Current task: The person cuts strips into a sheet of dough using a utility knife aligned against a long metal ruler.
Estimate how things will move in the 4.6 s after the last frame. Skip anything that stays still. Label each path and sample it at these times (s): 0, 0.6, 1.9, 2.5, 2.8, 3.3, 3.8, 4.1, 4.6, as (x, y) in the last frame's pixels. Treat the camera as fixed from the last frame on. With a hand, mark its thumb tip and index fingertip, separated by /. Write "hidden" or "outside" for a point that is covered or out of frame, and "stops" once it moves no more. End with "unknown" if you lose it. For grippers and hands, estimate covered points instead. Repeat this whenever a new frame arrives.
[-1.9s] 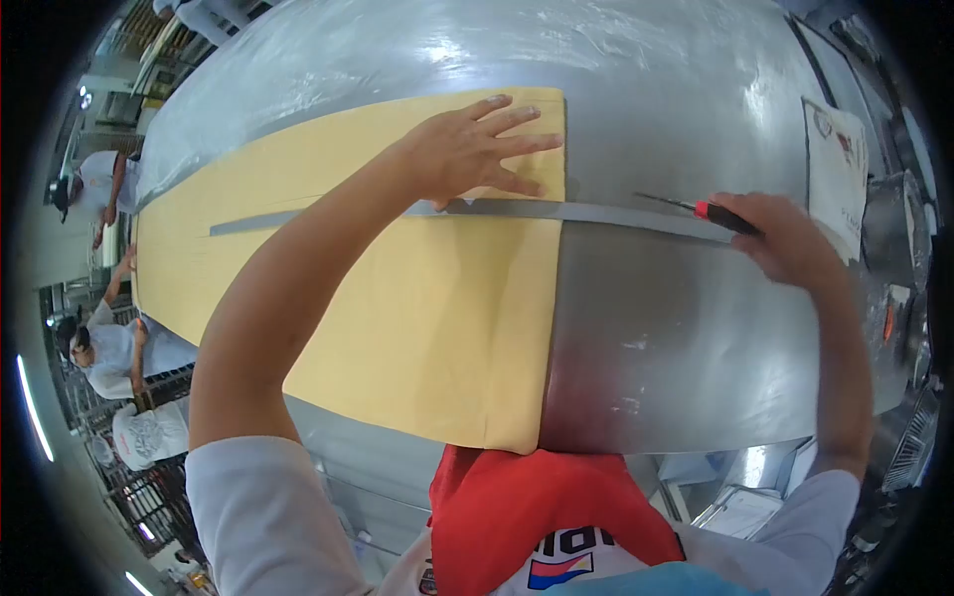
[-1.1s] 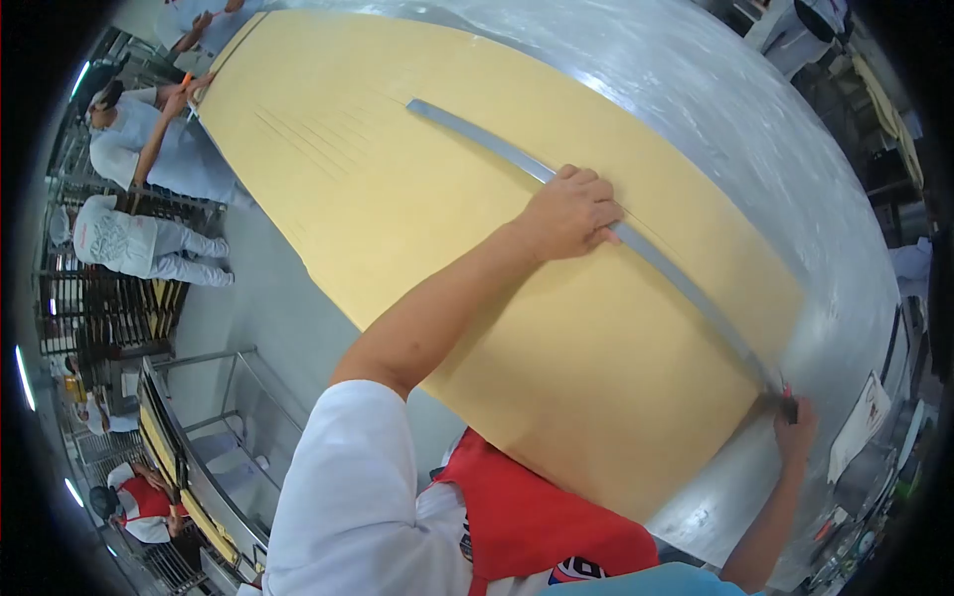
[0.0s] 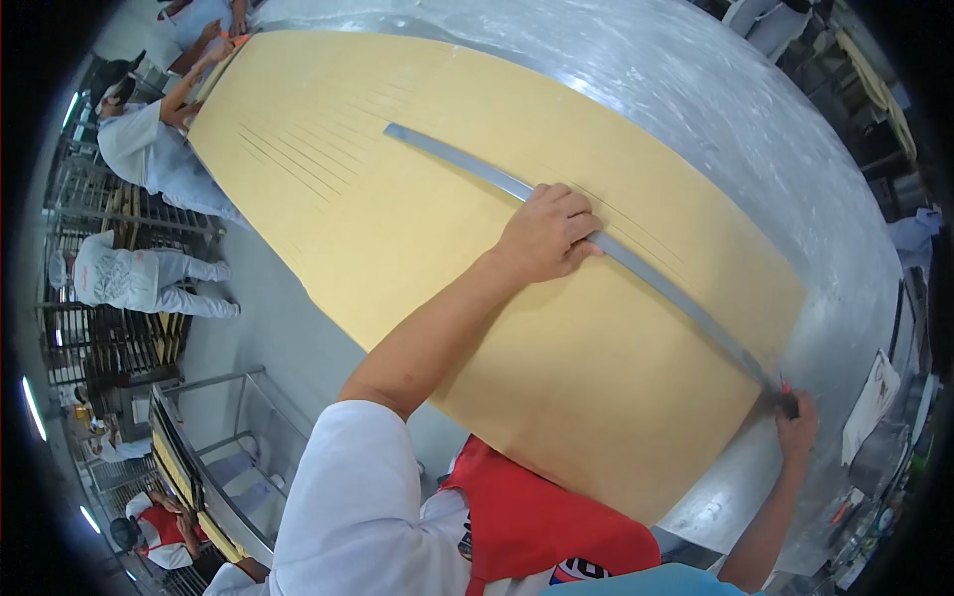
long metal ruler: (650, 276) (684, 306) (671, 332) (659, 301) stops
red and black utility knife: (787, 396) (787, 395) (782, 409) (656, 250) (456, 151) (440, 148) (472, 163) (620, 251) (781, 394)
left hand: (598, 253)/(596, 231) (668, 321)/(678, 294) (679, 340)/(692, 307) (686, 377)/(695, 337) (692, 366)/(700, 341) (670, 337)/(688, 322) (682, 356)/(692, 323) (683, 369)/(675, 333) (725, 360)/(679, 344)
right hand: (782, 410)/(792, 398) (788, 409)/(796, 397) (790, 421)/(801, 412) (680, 281)/(664, 234) (480, 169)/(463, 136) (462, 161)/(444, 137) (518, 169)/(477, 162) (669, 281)/(616, 245) (799, 417)/(781, 391)

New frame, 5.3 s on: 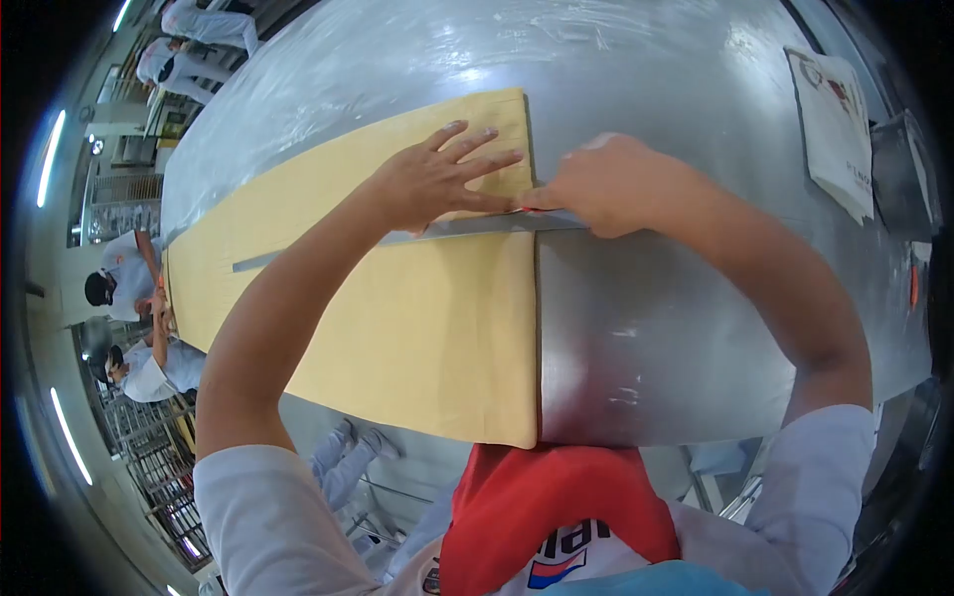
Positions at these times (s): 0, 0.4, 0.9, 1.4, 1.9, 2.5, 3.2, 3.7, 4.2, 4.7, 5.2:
long metal ruler: (477, 225) (500, 217) (468, 194) (469, 199) (467, 202) (452, 202) (459, 214) (459, 219) (428, 218) stops
red and black utility knife: (532, 209) (622, 191) (615, 196) (620, 197) (622, 205) (568, 183) (476, 209) (479, 211) (336, 151) (219, 262) (215, 265)
left hand: (426, 230)/(513, 207) (423, 229)/(482, 200) (330, 252)/(324, 234) (328, 253)/(318, 246) (321, 254)/(312, 246) (308, 251)/(297, 233) (308, 259)/(299, 238) (310, 260)/(301, 237) (314, 264)/(302, 243) (347, 263)/(339, 237) (305, 261)/(312, 231)
right hand: (603, 210)/(542, 203) (663, 225)/(639, 193) (627, 215)/(622, 192) (629, 214)/(622, 191) (627, 224)/(624, 198) (581, 194)/(569, 169) (517, 209)/(497, 187) (522, 206)/(501, 187) (349, 169)/(348, 150) (227, 261)/(217, 254) (218, 261)/(214, 258)

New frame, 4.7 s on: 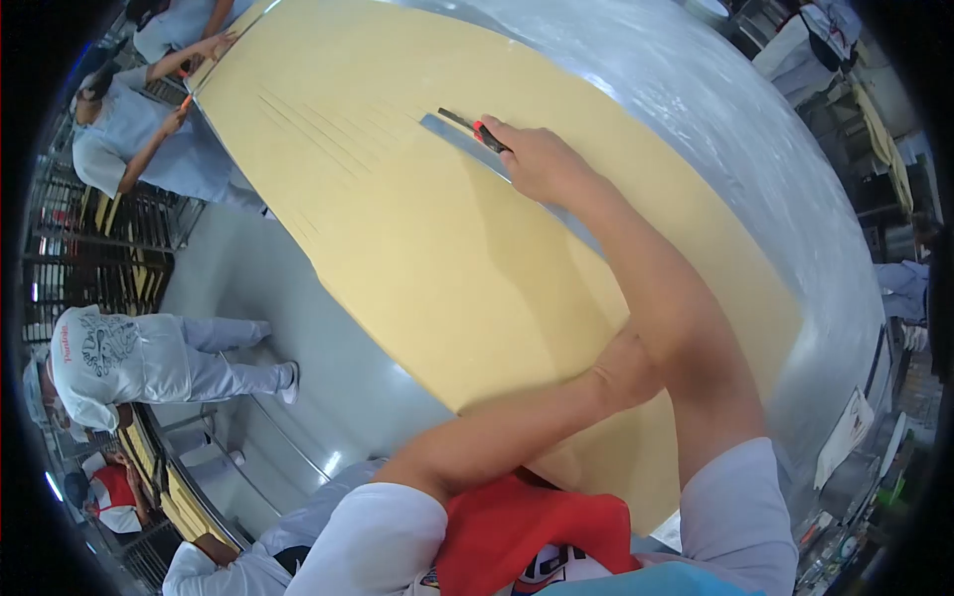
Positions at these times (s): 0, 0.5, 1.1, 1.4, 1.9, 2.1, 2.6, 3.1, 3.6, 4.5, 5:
long metal ruler: (587, 240) (587, 240) (587, 240) (587, 240) (587, 240) (587, 240) (587, 240) (688, 337) (683, 315) (660, 319) (655, 324)
red and black utility knife: (484, 136) (465, 125) (549, 175) (667, 284) (766, 413) (767, 413) (781, 438) (754, 422) (775, 432) (767, 437) (756, 409)
left hand: (662, 357)/(676, 331) (662, 335)/(690, 320) (672, 357)/(677, 327) (672, 362)/(680, 331) (700, 354)/(678, 313) (708, 359)/(754, 348) (724, 372)/(752, 399) (674, 335)/(695, 321) (664, 314)/(674, 295) (646, 311)/(655, 295) (688, 341)/(695, 313)
right hand: (509, 157)/(491, 122) (490, 136)/(466, 111) (593, 191)/(547, 171) (703, 315)/(667, 275) (782, 435)/(767, 411) (778, 434)/(766, 410) (789, 458)/(787, 435) (759, 439)/(770, 431) (772, 445)/(782, 436) (766, 449)/(775, 438) (760, 427)/(771, 415)

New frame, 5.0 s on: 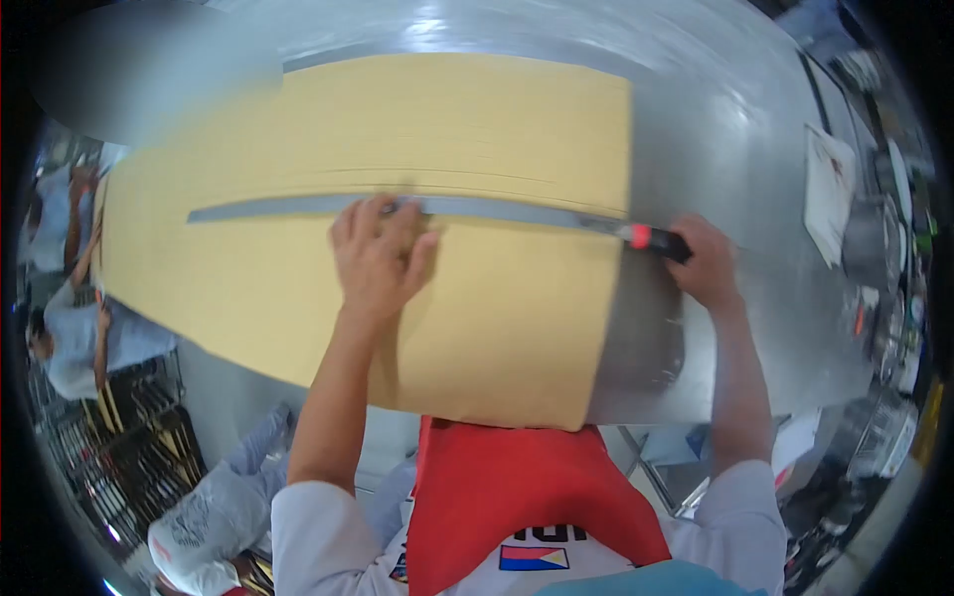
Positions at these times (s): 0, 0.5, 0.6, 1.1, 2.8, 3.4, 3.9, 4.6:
long metal ruler: (507, 210) (502, 234) (505, 234) (488, 199) stops
red and black utility knife: (647, 238) (628, 266) (632, 264) (642, 257) (195, 213) (450, 201) (649, 225) (740, 246)
left hand: (424, 236)/(409, 205) (420, 246)/(410, 217) (420, 246)/(412, 218) (424, 247)/(418, 217) (474, 249)/(474, 218) (459, 240)/(423, 223) (495, 205)/(455, 139) (541, 219)/(619, 218)
right hand: (670, 257)/(674, 235) (663, 273)/(667, 254) (664, 270)/(668, 251) (669, 263)/(673, 245) (207, 201)/(206, 207) (517, 205)/(453, 198) (702, 239)/(659, 222) (763, 276)/(749, 245)

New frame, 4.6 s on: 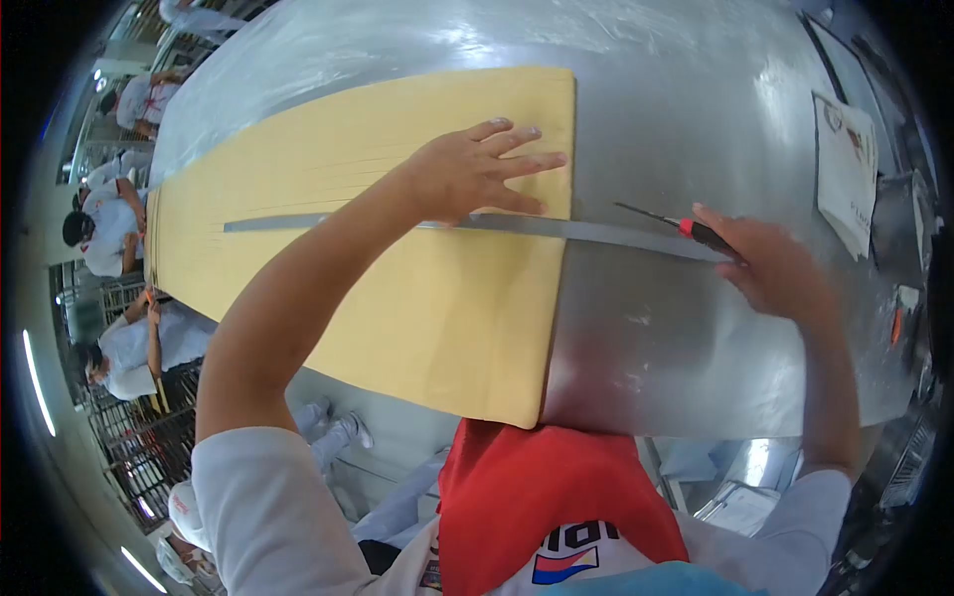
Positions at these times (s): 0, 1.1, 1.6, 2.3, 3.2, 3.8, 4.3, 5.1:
long metal ruler: (507, 223) (385, 236) (422, 226) (541, 244) (571, 269) (569, 268) (557, 249) (557, 249)
red and black utility knife: (695, 231) (597, 266) (646, 266) (701, 283) (687, 309) (689, 308) (539, 206) (272, 235)
left hand: (465, 220)/(541, 212) (305, 270)/(296, 259) (327, 262)/(321, 252) (455, 287)/(443, 263) (464, 292)/(463, 264) (465, 294)/(464, 265) (483, 308)/(478, 279) (486, 289)/(486, 257)
right hand: (730, 265)/(706, 229) (608, 279)/(603, 263) (656, 285)/(655, 264) (712, 302)/(714, 280) (714, 310)/(719, 300) (715, 309)/(720, 297) (567, 235)/(550, 199) (282, 238)/(267, 223)

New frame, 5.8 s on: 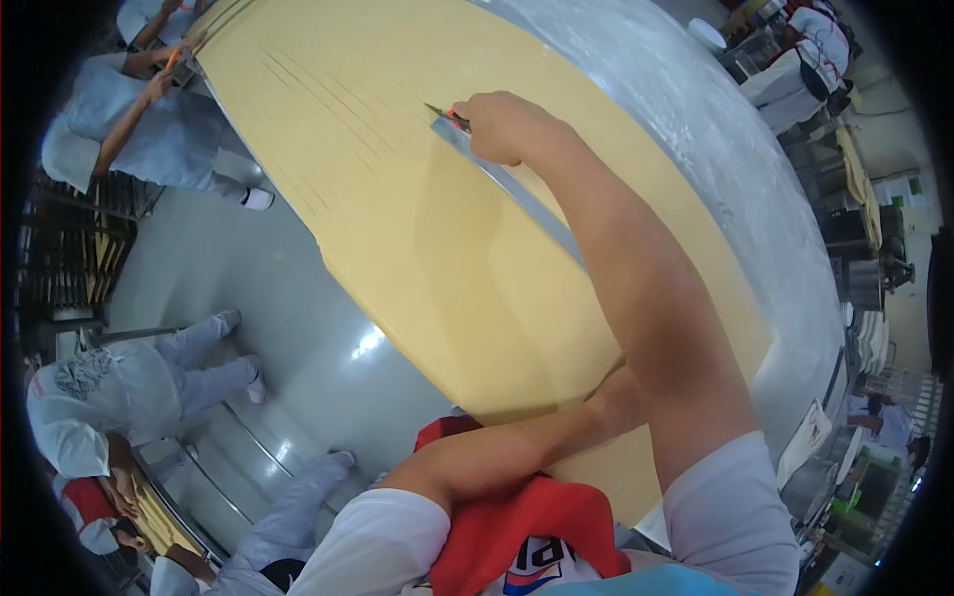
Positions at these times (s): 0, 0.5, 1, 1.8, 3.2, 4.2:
long metal ruler: (572, 247) (572, 247) (572, 247) (572, 247) (692, 411) (689, 403)
red and black utility knife: (458, 119) (600, 250) (714, 411) (741, 451) (726, 457) (720, 456)
left hand: (656, 364)/(674, 356) (651, 385)/(655, 357) (675, 396)/(653, 371) (701, 406)/(721, 431) (639, 369)/(647, 357) (635, 366)/(648, 358)
right hand: (496, 135)/(461, 115) (638, 276)/(599, 250) (729, 432)/(715, 406) (747, 468)/(742, 449) (722, 467)/(731, 459) (717, 468)/(726, 457)

